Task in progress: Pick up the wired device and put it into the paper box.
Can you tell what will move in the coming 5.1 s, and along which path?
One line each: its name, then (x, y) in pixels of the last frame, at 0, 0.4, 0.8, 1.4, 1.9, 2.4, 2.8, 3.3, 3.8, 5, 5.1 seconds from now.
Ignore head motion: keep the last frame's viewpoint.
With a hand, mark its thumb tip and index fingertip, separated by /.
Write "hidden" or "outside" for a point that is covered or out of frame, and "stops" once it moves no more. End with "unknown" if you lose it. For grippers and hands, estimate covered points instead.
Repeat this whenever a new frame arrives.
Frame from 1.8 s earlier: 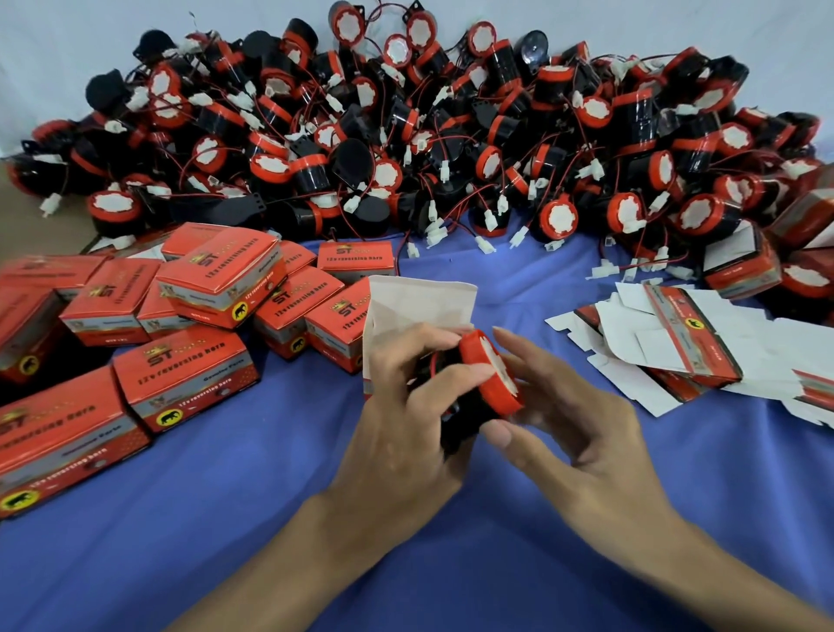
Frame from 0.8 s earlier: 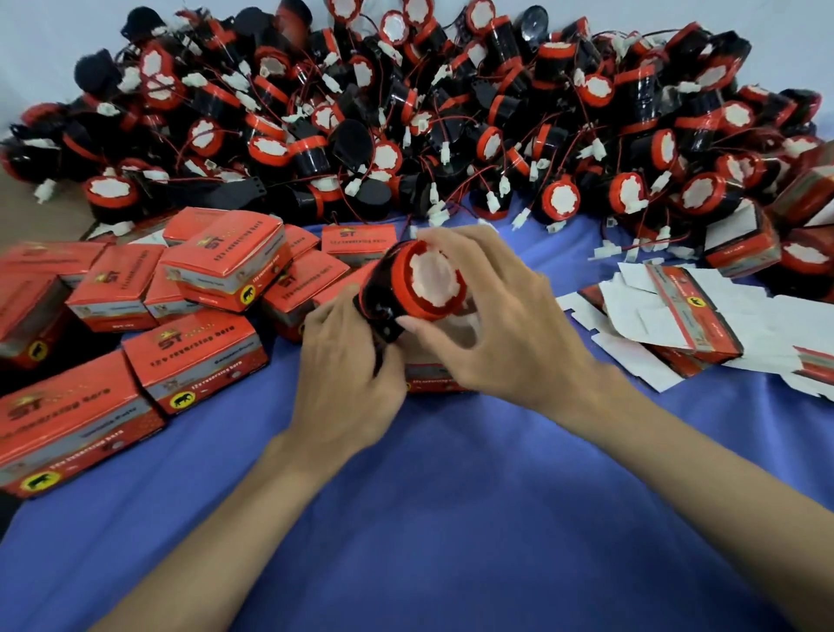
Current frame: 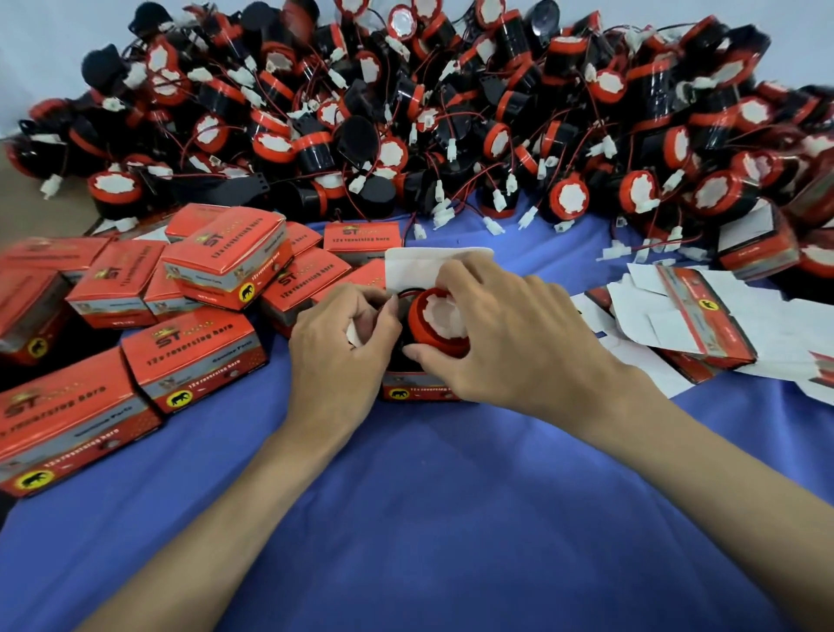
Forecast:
red and black wired horn: (435, 326) (441, 330) (445, 334) (439, 345) (439, 345) (439, 345) (439, 345) (439, 345) (439, 345) hidden hidden
red paper horn box: (424, 365) (422, 363) (432, 360) (435, 363) (435, 365) (436, 363) (440, 362) (441, 362) (440, 362) (473, 370) (473, 372)
left hand: (393, 301)/(368, 342) (392, 298)/(374, 338) (380, 292)/(379, 333) (382, 297)/(385, 331) (389, 302)/(378, 333) (393, 311)/(376, 336) (391, 311)/(376, 335) (396, 311)/(381, 334) (396, 312)/(381, 335) (470, 345)/(460, 290) (453, 337)/(467, 309)
right hand: (402, 342)/(443, 280) (406, 343)/(438, 286) (434, 344)/(441, 312) (488, 339)/(463, 325) (464, 344)/(476, 353) (458, 352)/(478, 361) (469, 339)/(470, 345) (489, 332)/(476, 335) (483, 340)/(486, 356) (517, 334)/(503, 325) (515, 345)/(500, 331)

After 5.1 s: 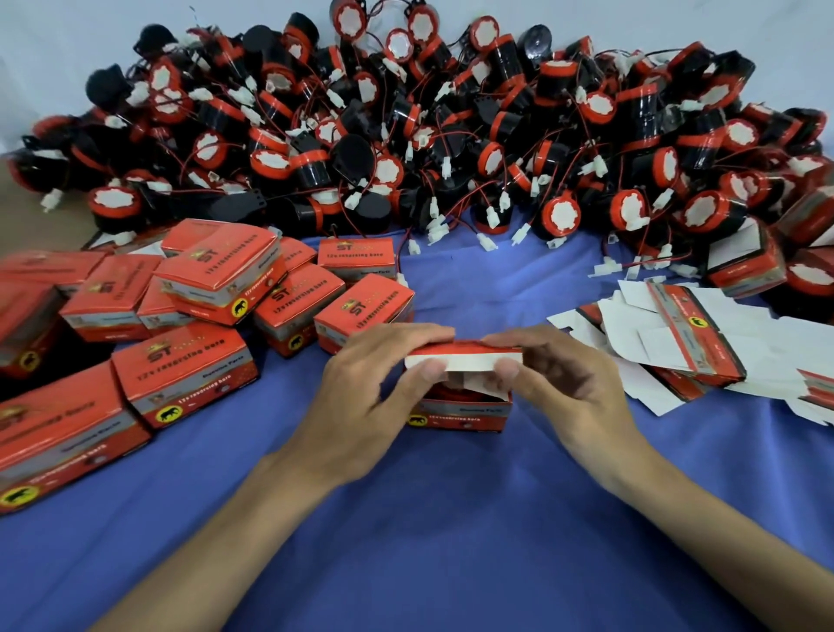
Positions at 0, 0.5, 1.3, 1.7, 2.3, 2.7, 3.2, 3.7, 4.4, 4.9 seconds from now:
red paper horn box: (459, 388) (458, 383) (455, 380) (455, 379) (457, 380) (458, 379) (482, 376) (463, 384) (449, 384) (454, 385)
left hand: (438, 353)/(453, 325) (444, 380)/(454, 345) (444, 374)/(450, 341) (438, 374)/(452, 348) (441, 383)/(452, 349) (441, 382)/(458, 347) (466, 395)/(484, 345) (469, 401)/(477, 339) (460, 397)/(460, 334) (464, 401)/(467, 341)
right hand: (499, 362)/(484, 347) (478, 383)/(472, 333) (484, 364)/(471, 332) (481, 372)/(467, 340) (482, 375)/(469, 338) (492, 373)/(472, 330) (505, 369)/(488, 320) (495, 368)/(480, 319) (485, 399)/(450, 359) (484, 388)/(464, 363)

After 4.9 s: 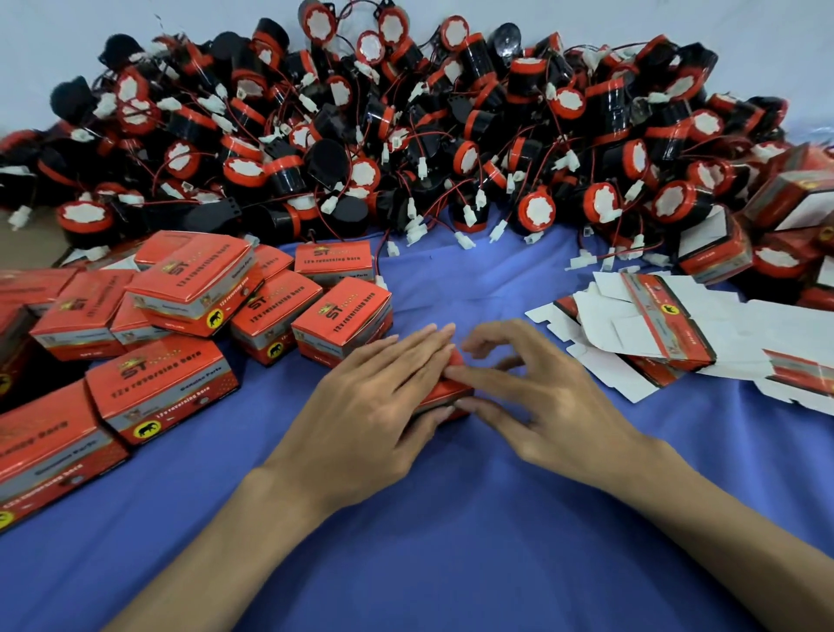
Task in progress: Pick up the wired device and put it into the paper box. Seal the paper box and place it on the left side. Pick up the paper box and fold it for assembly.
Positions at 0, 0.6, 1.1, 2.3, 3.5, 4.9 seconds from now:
red paper horn box: (433, 384) (399, 375) (332, 375) (293, 338) stops
red paper horn box: (657, 318) (667, 320) (601, 277) (456, 323) (434, 342) (443, 381)
red paper horn box: (341, 321) (341, 321) (340, 304) (362, 286) stops
red paper horn box: (274, 315) (274, 315) (273, 299) (294, 276) stops
left hand: (444, 400)/(445, 340) (419, 389)/(432, 364) (350, 390)/(337, 374) (444, 388)/(471, 334) (390, 365)/(400, 304) (422, 417)/(415, 307)
right hand: (463, 386)/(443, 363) (561, 330)/(602, 285) (621, 298)/(609, 282) (449, 372)/(496, 267) (467, 368)/(465, 297) (446, 434)/(458, 295)

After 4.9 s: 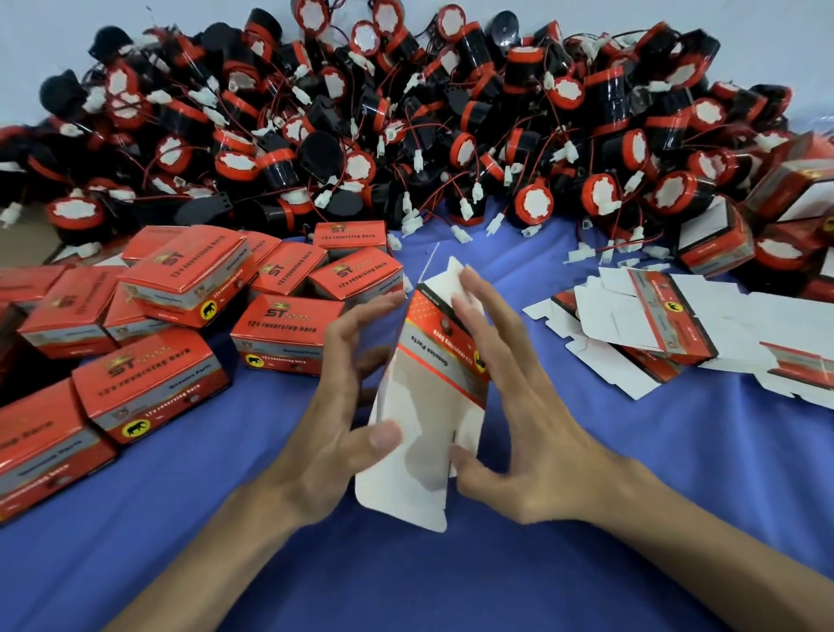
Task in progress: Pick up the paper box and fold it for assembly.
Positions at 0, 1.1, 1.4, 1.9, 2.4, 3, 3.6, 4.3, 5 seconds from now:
red paper horn box: (433, 378) (411, 396) (416, 397) (415, 385) (418, 395) (418, 390) (416, 397) (423, 403) (422, 405)
left hand: (410, 416)/(406, 302) (386, 384)/(361, 302) (394, 393)/(375, 306) (398, 368)/(366, 290) (401, 368)/(397, 292) (407, 370)/(418, 350) (401, 365)/(418, 347) (411, 381)/(427, 347) (412, 374)/(411, 373)
right hand: (440, 432)/(451, 290) (413, 440)/(458, 286) (419, 451)/(447, 326) (428, 430)/(469, 312) (425, 436)/(432, 313) (429, 424)/(425, 333) (425, 426)/(414, 357) (416, 449)/(414, 339) (434, 443)/(414, 362)

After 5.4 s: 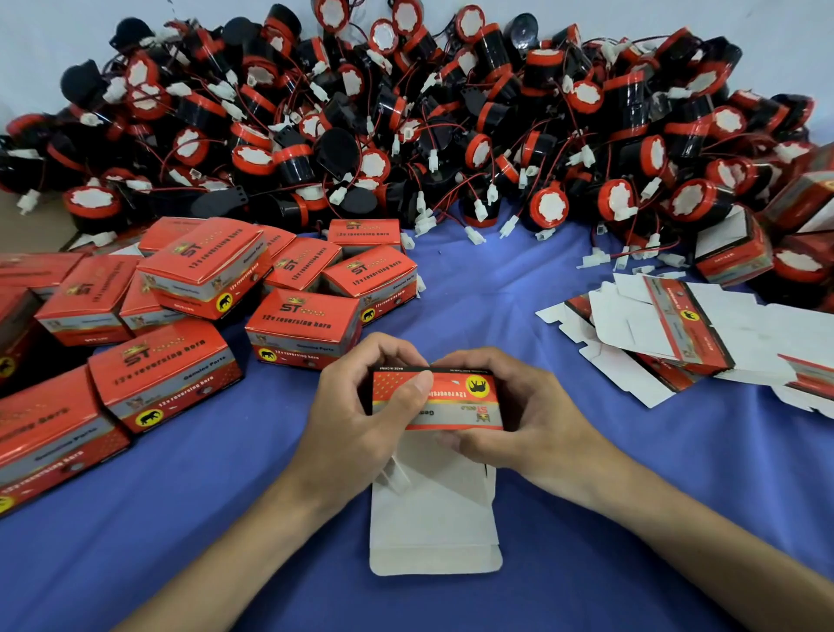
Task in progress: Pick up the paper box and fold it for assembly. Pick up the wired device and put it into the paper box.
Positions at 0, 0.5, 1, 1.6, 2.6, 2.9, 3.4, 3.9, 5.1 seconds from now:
red paper horn box: (437, 405) (446, 389) (465, 397) (440, 374) (450, 376) (411, 334) (452, 352) (419, 378) (389, 371)
red and black wired horn: hidden hidden (471, 201) (473, 200) (481, 196) (484, 200) (480, 275) (514, 351) (507, 356)
red and black wired horn: hidden hidden hidden hidden hidden hidden (441, 218) (449, 255) (446, 259)
red and black wired horn: hidden hidden hidden hidden hidden hidden (487, 192) (543, 274) (551, 296)
left hand: (432, 376)/(428, 374) (438, 413)/(439, 346) (482, 452)/(445, 317) (396, 345)/(413, 337) (464, 392)/(418, 363) (361, 331)/(355, 306) (473, 397)/(383, 288) (347, 304)/(354, 277) (368, 327)/(365, 271)
right hand: (433, 445)/(427, 372) (467, 405)/(458, 330) (483, 385)/(463, 355) (453, 211)/(460, 180) (464, 216)/(472, 193) (490, 206)/(483, 200) (536, 253)/(513, 234) (596, 343)/(560, 340) (533, 333)/(571, 347)

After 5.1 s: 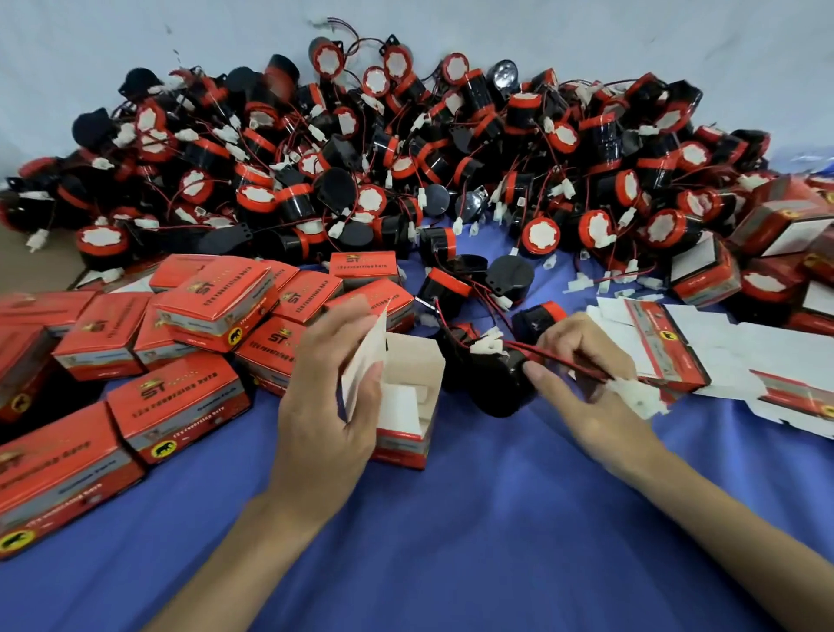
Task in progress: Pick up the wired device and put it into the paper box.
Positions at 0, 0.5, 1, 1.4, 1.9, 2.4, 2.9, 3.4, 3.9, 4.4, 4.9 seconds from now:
red paper horn box: (395, 397) (370, 370) stops
red and black wired horn: (502, 381) (477, 369) (442, 351) (428, 393) (471, 445) (476, 460) (450, 428) (451, 426) (445, 438) (447, 458) (454, 399)
red and black wired horn: (540, 324) (522, 346) (505, 367) (505, 367) (505, 367) (505, 367) (505, 367) (505, 367) (505, 367) (505, 367) hidden
left hand: (374, 356)/(371, 306) (526, 487)/(531, 415) (466, 399)/(438, 347) (465, 405)/(452, 363) (522, 486)/(490, 418) (539, 508)/(485, 414) (519, 480)/(474, 396) (493, 449)/(432, 387) (441, 471)/(417, 365) (476, 453)/(465, 380) (374, 377)/(373, 329)

